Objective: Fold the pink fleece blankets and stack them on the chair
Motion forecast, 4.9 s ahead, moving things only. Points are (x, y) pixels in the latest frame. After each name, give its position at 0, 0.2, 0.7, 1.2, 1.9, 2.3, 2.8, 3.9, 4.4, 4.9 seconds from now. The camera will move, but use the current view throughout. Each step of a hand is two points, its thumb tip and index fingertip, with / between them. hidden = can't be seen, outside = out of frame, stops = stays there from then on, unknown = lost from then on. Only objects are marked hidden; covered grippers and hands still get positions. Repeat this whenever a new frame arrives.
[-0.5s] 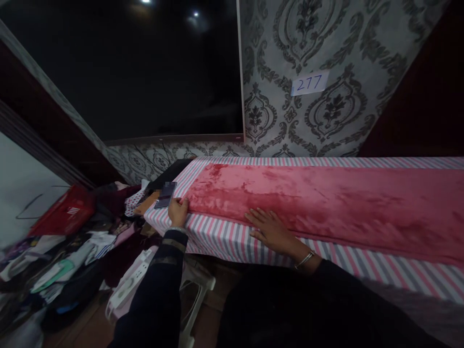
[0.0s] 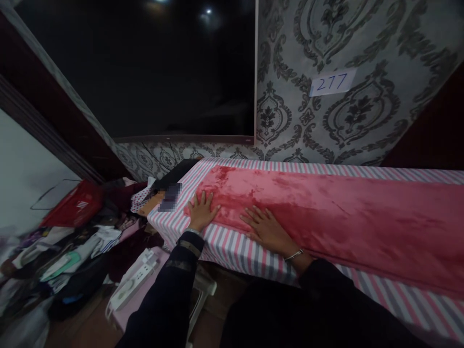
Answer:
left hand: (219, 207)/(211, 195) (218, 207)/(211, 195) (221, 205)/(215, 192) (240, 181)/(238, 174) (227, 172)/(222, 168) (227, 170)/(222, 166) (223, 169)/(217, 167) (252, 175)/(249, 169) (249, 174)/(249, 169) (250, 172)/(248, 167)
right hand: (246, 234)/(239, 219) (246, 235)/(239, 219) (253, 218)/(248, 203) (253, 223)/(248, 208) (252, 225)/(246, 208) (295, 186)/(295, 176) (314, 187)/(315, 178) (307, 180)/(311, 174) (257, 182)/(259, 174) (301, 198)/(301, 187)

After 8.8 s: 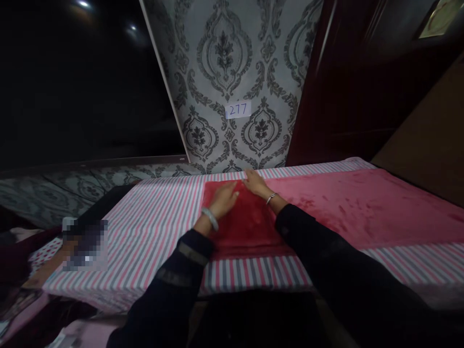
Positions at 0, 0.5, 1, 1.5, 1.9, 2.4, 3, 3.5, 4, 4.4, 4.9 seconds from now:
pink fleece blanket: (312, 208) (308, 210) (308, 210) (308, 210) (308, 210) (308, 210) (308, 210) (308, 210) (321, 212) stops
left hand: (239, 192)/(238, 183) (227, 197)/(219, 189) (226, 193)/(220, 187) (244, 192)/(240, 184) (213, 194)/(208, 188) (237, 203)/(235, 192) (233, 222)/(226, 208) (200, 230)/(202, 221) (209, 230)/(203, 225) (210, 234)/(202, 221) (210, 251)/(210, 230)
right hand: (242, 178)/(242, 169) (243, 191)/(247, 183) (253, 183)/(253, 177) (251, 182)/(252, 179) (250, 184)/(250, 181) (255, 174)/(254, 170) (257, 202)/(252, 194) (254, 199)/(249, 196) (273, 218)/(276, 206) (270, 222)/(271, 206) (274, 225)/(276, 211)

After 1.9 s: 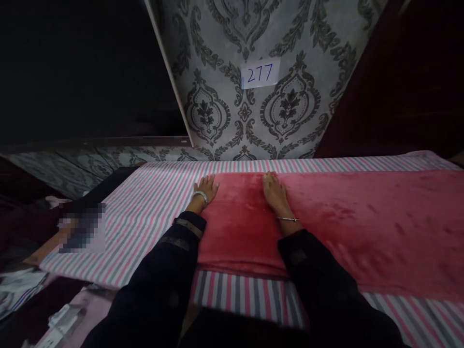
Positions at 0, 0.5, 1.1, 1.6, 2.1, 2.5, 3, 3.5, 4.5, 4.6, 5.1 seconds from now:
pink fleece blanket: (330, 220) (330, 220) (330, 220) (330, 220) (365, 230) (365, 233) (372, 239) (370, 251) (327, 219) (325, 216) (357, 173)
left hand: (217, 184)/(212, 176) (245, 201)/(244, 186) (238, 222)/(231, 204) (198, 228)/(202, 216) (208, 230)/(202, 220) (209, 235)/(201, 217) (205, 259)/(208, 231) (209, 235)/(200, 220) (217, 184)/(212, 170) (220, 181)/(218, 168) (228, 80)/(223, 83)
right hand: (263, 177)/(264, 173) (273, 167)/(271, 161) (271, 204)/(265, 190) (268, 200)/(261, 193) (289, 226)/(294, 209) (285, 231)/(288, 209) (291, 235)/(294, 215) (284, 254)/(285, 233) (237, 250)/(236, 221) (242, 247)/(239, 221) (312, 160)/(302, 121)

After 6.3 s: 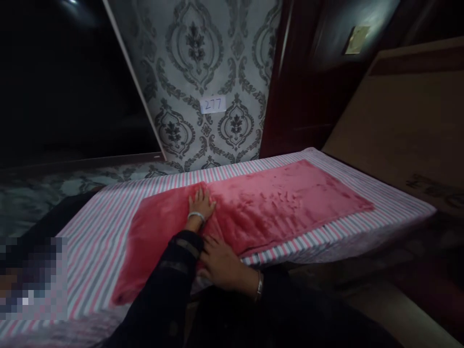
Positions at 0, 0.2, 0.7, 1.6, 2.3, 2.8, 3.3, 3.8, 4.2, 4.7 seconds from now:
pink fleece blanket: (236, 213) (236, 213) (231, 205) (237, 211) (229, 213) (223, 217) (222, 214) (218, 217) stops
left hand: (214, 196)/(209, 189) (213, 198)/(207, 189) (211, 194)/(205, 186) (208, 198)/(204, 190) (212, 189)/(219, 187) (229, 191)/(227, 192) (248, 179)/(241, 171) (236, 188)/(229, 178) (238, 181)/(230, 169) (249, 190)/(236, 181)
right hand: (195, 277)/(189, 252) (243, 247)/(233, 231) (349, 185)/(353, 181) (336, 184)/(341, 190) (276, 210)/(267, 206) (278, 232)/(268, 217) (269, 225)/(256, 209) (251, 237)/(237, 224) (257, 216)/(249, 206) (258, 212)/(254, 198)

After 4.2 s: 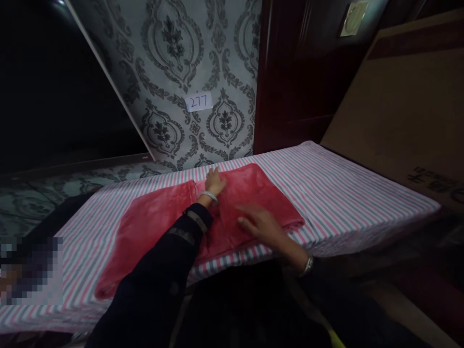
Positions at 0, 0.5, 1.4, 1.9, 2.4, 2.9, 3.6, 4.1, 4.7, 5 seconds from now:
pink fleece blanket: (203, 217) (203, 218) (203, 218) (203, 218) (203, 221) (204, 212) (208, 212) (211, 217) stops
left hand: (226, 181)/(220, 169) (238, 189)/(226, 180) (230, 192)/(224, 181) (231, 191)/(225, 181) (232, 191)/(228, 180) (235, 193)/(237, 183) (253, 221)/(251, 208) (250, 241)/(250, 224) (237, 235)/(235, 220) (242, 230)/(241, 224)
right hand: (238, 217)/(232, 207) (247, 211)/(244, 197) (246, 177)/(250, 170) (261, 168)/(264, 173) (260, 174)/(266, 175) (278, 197)/(278, 198) (288, 208)/(291, 202) (288, 214)/(288, 202) (251, 235)/(243, 226) (249, 234)/(242, 230)

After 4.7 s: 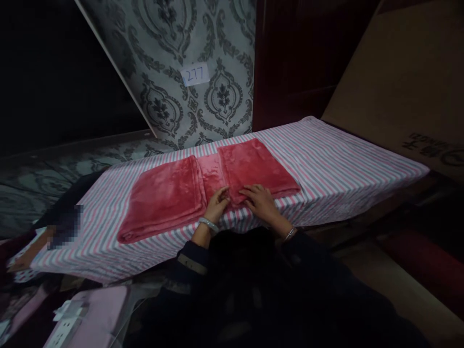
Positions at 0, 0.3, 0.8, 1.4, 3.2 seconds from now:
left hand: (231, 198)/(231, 187) (236, 194)/(236, 190) (233, 195)/(233, 190) (248, 198)/(244, 184) (198, 157)/(194, 156)
right hand: (244, 199)/(238, 193) (242, 198)/(237, 196) (246, 197)/(235, 189) (246, 169)/(244, 156) (229, 188)/(225, 177)

